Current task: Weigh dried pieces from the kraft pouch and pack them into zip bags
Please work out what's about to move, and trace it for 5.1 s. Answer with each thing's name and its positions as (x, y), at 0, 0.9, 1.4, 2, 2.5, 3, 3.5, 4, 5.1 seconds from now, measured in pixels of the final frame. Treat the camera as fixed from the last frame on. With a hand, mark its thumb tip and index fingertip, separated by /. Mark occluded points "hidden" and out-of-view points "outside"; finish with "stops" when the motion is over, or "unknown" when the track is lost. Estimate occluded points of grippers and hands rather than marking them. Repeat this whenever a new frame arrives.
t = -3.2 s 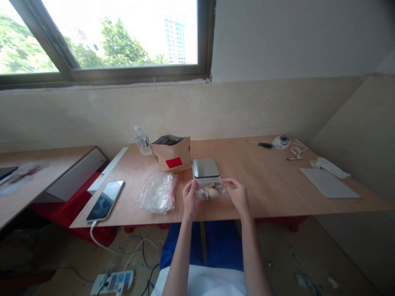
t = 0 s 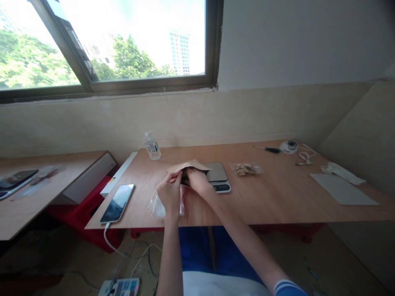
dark brown dried piece: hidden hidden hidden hidden (220, 165) (210, 175) stops
right hand: (183, 176)/(183, 172) (214, 169)/(217, 168) (193, 184)/(182, 182) (189, 186)/(185, 181) (221, 174)/(219, 167) (209, 175)/(207, 170) (192, 182)/(185, 182) (192, 177)/(189, 179) (233, 172)/(231, 171)

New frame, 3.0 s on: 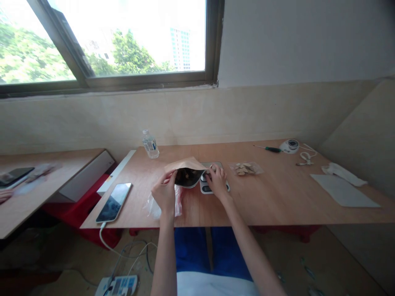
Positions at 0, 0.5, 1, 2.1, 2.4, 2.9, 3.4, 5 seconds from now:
orange-brown dried piece: hidden hidden hidden (227, 174) (218, 174) stops
left hand: (176, 172)/(175, 171) (178, 173)/(178, 172) (181, 177)/(180, 175) (183, 176)/(182, 174) (181, 174)/(181, 172) (183, 175)/(183, 172) (182, 178)/(182, 175) (184, 180)/(183, 177)
right hand: (208, 174)/(206, 169) (189, 182)/(183, 181) (190, 176)/(187, 179) (232, 172)/(230, 171) (222, 171)/(220, 172) (213, 178)/(204, 180) (187, 182)/(183, 179) unknown

